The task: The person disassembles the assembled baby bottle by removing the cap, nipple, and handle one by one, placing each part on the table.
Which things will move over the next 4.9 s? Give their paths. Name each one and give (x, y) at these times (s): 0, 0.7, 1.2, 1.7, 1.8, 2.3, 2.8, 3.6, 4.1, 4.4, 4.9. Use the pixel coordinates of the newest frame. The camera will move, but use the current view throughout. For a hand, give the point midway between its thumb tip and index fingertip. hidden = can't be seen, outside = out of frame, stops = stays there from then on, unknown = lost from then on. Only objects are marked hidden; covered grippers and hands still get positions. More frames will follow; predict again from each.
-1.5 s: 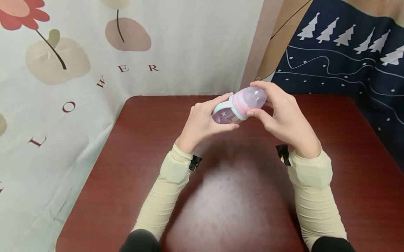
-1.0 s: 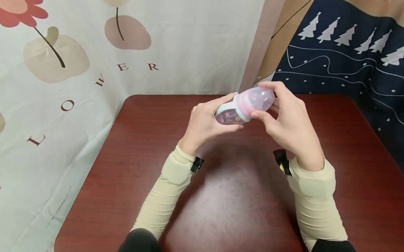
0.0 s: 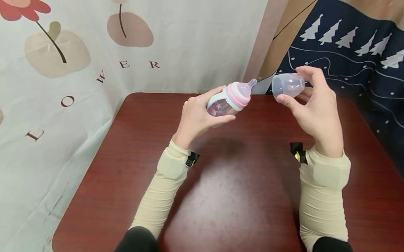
clear baby bottle body: (220, 106) (213, 104) (214, 104) (215, 108) (217, 109) (229, 120) (230, 126) (225, 127) (223, 125) stops
clear dome bottle cap: (288, 85) (274, 107) (270, 114) (266, 119) stops
pink nipple collar with straw: (239, 94) (232, 88) (234, 90) (236, 95) (239, 98) (251, 113) (253, 118) (247, 121) (249, 117) stops
pale blue bottle handle ring: (230, 100) (223, 96) (224, 97) (226, 102) (228, 104) (241, 116) (242, 122) (236, 124) (236, 122) stops
left hand: (226, 102) (219, 99) (220, 100) (221, 104) (223, 105) (235, 116) (235, 124) (229, 127) (230, 125) stops
right hand: (281, 84) (271, 102) (266, 111) (290, 73) (297, 68) (253, 93) (245, 114) (238, 119) (242, 115) (249, 101) (249, 101)

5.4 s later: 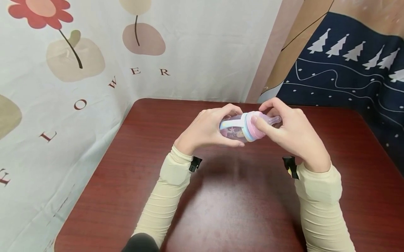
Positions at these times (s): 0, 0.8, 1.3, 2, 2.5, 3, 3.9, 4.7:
clear baby bottle body: (234, 130) (233, 129) (232, 129) (231, 127) (229, 126) (226, 125) (221, 121) (221, 121)
pink nipple collar with straw: (258, 124) (258, 123) (257, 121) (265, 111) (271, 104) (280, 98) (291, 91) (281, 100)
pale blue bottle handle ring: (245, 127) (245, 126) (244, 126) (241, 124) (239, 123) (236, 121) (231, 118) (231, 117)
left hand: (237, 131) (237, 131) (235, 130) (233, 128) (229, 126) (227, 125) (222, 122) (222, 120)
right hand: (252, 115) (255, 118) (251, 118) (261, 109) (268, 101) (275, 95) (286, 89) (276, 98)

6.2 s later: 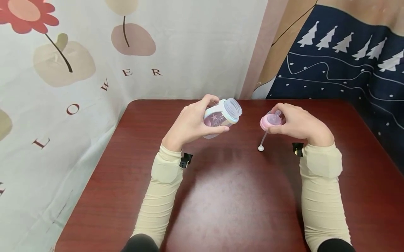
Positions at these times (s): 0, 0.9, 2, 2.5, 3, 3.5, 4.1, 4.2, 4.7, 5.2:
clear baby bottle body: (217, 118) (218, 119) (215, 114) (215, 113) (215, 112) (214, 111) (212, 109) (212, 107) (210, 107) (208, 106)
pink nipple collar with straw: (271, 122) (251, 120) (257, 121) stops
pale blue bottle handle ring: (227, 113) (227, 115) (224, 108) (226, 107) (226, 106) (227, 104) (238, 92) (241, 89) (251, 76) (251, 74)
left hand: (217, 116) (218, 117) (217, 110) (219, 107) (218, 107) (218, 107) (212, 106) (212, 106) (210, 107) (208, 107)
right hand: (264, 122) (246, 120) (237, 105) (224, 115) (224, 115) (225, 114) (234, 107) (236, 106) (244, 97) (244, 98)

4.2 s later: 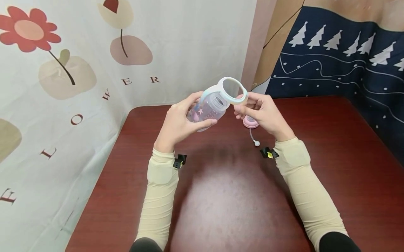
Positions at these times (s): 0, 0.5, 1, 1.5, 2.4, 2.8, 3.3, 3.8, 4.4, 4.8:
clear baby bottle body: (206, 109) (204, 110) (202, 109) (201, 108) (199, 109) (199, 108) (199, 109) (200, 110) (200, 110) (199, 107)
pale blue bottle handle ring: (232, 91) (241, 78) (240, 76) (231, 82) (227, 105) (224, 114) (222, 118) stops
left hand: (206, 109) (204, 109) (202, 109) (201, 108) (200, 109) (199, 108) (200, 109) (200, 110) (196, 106) (197, 104)
right hand: (230, 107) (237, 99) (237, 99) (232, 101) (230, 119) (228, 126) (228, 128) (229, 125) (238, 111) (247, 106)

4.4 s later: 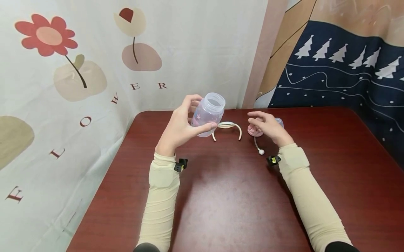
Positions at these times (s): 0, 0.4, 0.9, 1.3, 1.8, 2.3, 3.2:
clear baby bottle body: (208, 115) (206, 113) (200, 109) (197, 109) (192, 111) (192, 117) (192, 123)
left hand: (204, 112) (205, 110) (198, 106) (194, 106) (188, 108) (187, 114) (187, 123)
right hand: (243, 118) (252, 113) (250, 111) (248, 113) stops

